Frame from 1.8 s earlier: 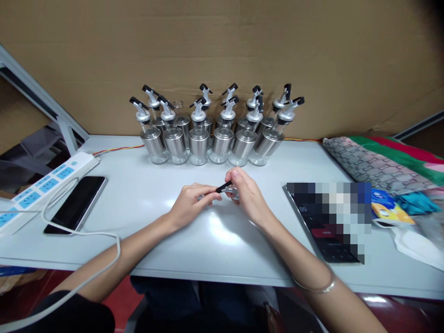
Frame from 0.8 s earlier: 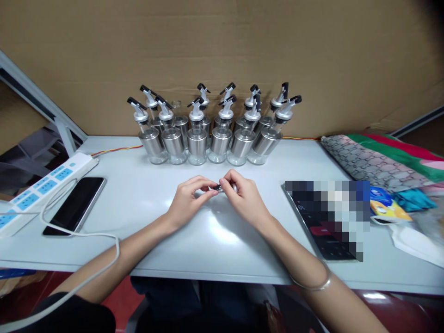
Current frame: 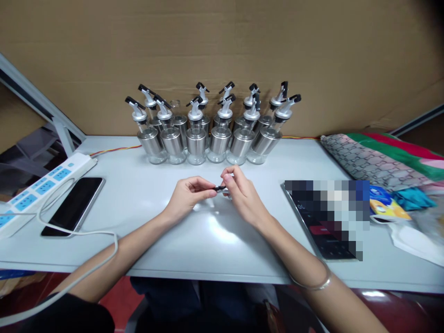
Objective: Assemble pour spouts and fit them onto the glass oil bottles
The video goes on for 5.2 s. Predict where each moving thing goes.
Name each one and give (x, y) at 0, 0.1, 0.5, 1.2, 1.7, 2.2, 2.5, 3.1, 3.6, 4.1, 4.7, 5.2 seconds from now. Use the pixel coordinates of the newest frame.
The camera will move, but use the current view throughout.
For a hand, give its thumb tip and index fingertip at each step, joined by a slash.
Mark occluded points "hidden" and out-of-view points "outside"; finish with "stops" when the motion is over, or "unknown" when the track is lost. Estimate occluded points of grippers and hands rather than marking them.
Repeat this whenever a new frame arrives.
glass oil bottle with steel sleeve: (179, 126) (179, 126) (179, 126) (179, 126) (179, 126) (179, 126) (179, 126) (176, 121) (175, 115) (182, 126) (216, 201) (227, 200)
silver and black pour spout: (223, 190) (223, 190) (224, 192) (224, 194) (223, 192) (222, 194) (221, 193) (226, 178) (245, 164) (248, 165) (251, 159) (258, 163)
left hand: (220, 194)/(213, 189) (220, 194)/(212, 190) (222, 196)/(210, 190) (223, 197)/(210, 196) (217, 185)/(222, 209) (219, 190)/(217, 210) (217, 184)/(212, 210) (175, 94)/(173, 86) (174, 89)/(165, 81) unknown
right hand: (222, 174)/(223, 180) (221, 175)/(223, 182) (221, 173)/(224, 190) (221, 180)/(224, 192) (219, 175)/(223, 184) (218, 179)/(218, 182) (217, 179)/(217, 182) (228, 167)/(230, 171) (254, 152)/(252, 159) (258, 152)/(257, 158) (251, 164)/(264, 157) (258, 189)/(253, 163)

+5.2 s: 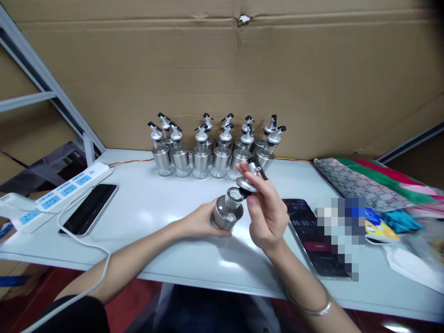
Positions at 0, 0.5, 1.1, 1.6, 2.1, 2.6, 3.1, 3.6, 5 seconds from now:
glass oil bottle with steel sleeve: (226, 212) (225, 213) (223, 214) (186, 183) (183, 171) (180, 160) stops
silver and black pour spout: (250, 178) (242, 188) (235, 192) (183, 157) (180, 143) (178, 130) stops
left hand: (232, 238)/(235, 208) (232, 236)/(235, 206) (230, 235)/(236, 213) (192, 199)/(194, 181) unknown
right hand: (248, 198)/(242, 175) (239, 207)/(230, 190) (232, 208)/(222, 194) (211, 193)/(199, 175) (241, 175)/(235, 170) (236, 178)/(233, 166) (265, 161)/(269, 156) (244, 165)/(264, 157) (257, 165)/(248, 173)

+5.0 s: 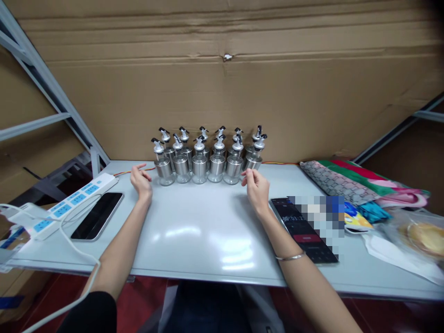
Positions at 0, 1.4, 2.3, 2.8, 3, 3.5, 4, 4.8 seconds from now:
glass oil bottle with steel sleeve: (164, 169) (201, 194) (201, 192) (199, 192) (200, 193) (203, 194) (176, 176) (165, 166)
silver and black pour spout: (158, 147) (231, 197) (227, 193) (225, 192) (228, 192) (240, 194) (233, 186) (232, 188)
small black spout lever: (155, 140) (237, 196) (238, 190) (239, 190) (240, 195) hidden hidden (242, 184)
left hand: (135, 165)/(146, 163) (201, 199)/(204, 184) (200, 196)/(202, 183) (197, 199)/(201, 185) (198, 202)/(202, 188) (201, 202)/(204, 187) (188, 178)/(177, 173) (170, 173)/(155, 161)
right hand: (248, 169)/(241, 176) (217, 193)/(228, 196) (225, 181)/(233, 197) (224, 180)/(232, 197) (228, 182)/(233, 199) (226, 181)/(241, 194) (235, 178)/(234, 183) (229, 174)/(230, 185)

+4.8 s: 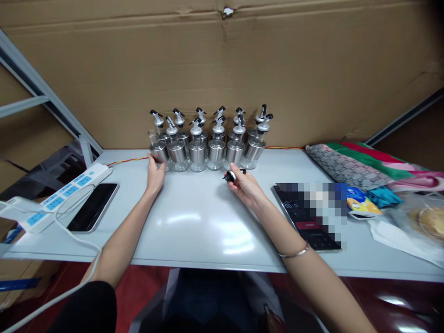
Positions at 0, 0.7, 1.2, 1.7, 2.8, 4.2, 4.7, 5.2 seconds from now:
silver and black pour spout: (232, 176) (210, 184) (207, 189) (211, 190) (210, 203) stops
small black spout lever: (242, 171) (216, 180) (214, 182) (212, 184) (208, 190) (214, 178) stops
left hand: (166, 162)/(148, 149) (215, 190)/(208, 183) (215, 195)/(209, 187) (215, 202)/(209, 199) (215, 211)/(205, 210) (216, 209)/(198, 211) stops
right hand: (228, 161)/(230, 172) (214, 187)/(210, 182) (210, 184)/(212, 182) (204, 194)/(211, 187) (206, 182)/(212, 192) (218, 185)/(214, 183) (210, 188)/(207, 192) (210, 190)/(207, 194)

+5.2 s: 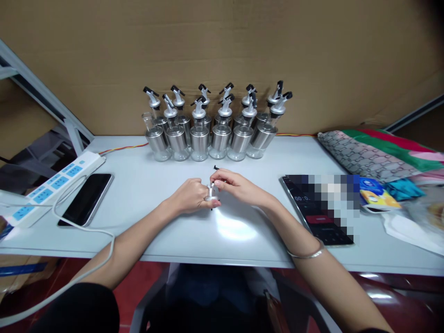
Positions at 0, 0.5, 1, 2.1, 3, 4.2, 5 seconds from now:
silver and black pour spout: (211, 195) (208, 191) (213, 185) (213, 189) (207, 182) (211, 173) (217, 176)
left hand: (222, 203)/(202, 203) (210, 199)/(202, 202) (208, 187)/(213, 187) (212, 191)/(216, 188) (208, 185)/(208, 177) (215, 183)/(209, 166) (216, 182)/(218, 166)
right hand: (214, 182)/(211, 186) (213, 180)/(211, 187) (215, 175)/(219, 189) (217, 183)/(217, 187) (220, 185)/(217, 181) (213, 175)/(213, 167) (224, 165)/(227, 189)

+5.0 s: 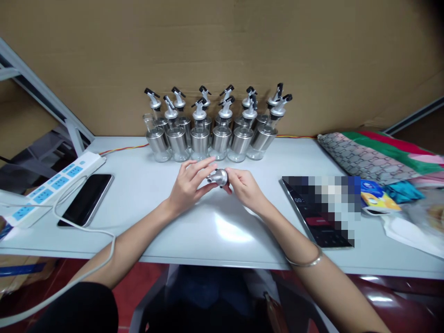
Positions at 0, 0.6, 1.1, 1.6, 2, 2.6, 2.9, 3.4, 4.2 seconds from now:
silver and black pour spout: (218, 177) (218, 176) (217, 178) (215, 177) (209, 175) (198, 174) (197, 178) stops
left hand: (217, 184)/(218, 167) (218, 192)/(214, 175) (216, 185)/(214, 176) (210, 179)/(204, 177) (205, 170)/(201, 177) (191, 168)/(182, 182) (193, 171)/(180, 187) (194, 175)/(191, 185) (203, 191)/(202, 169)
right hand: (224, 166)/(228, 190) (222, 167)/(225, 184) (220, 167)/(225, 187) (219, 174)/(218, 190) (212, 178)/(210, 179) (198, 176)/(197, 175) (200, 180)/(200, 180) (204, 180)/(202, 174) (199, 186)/(207, 176)

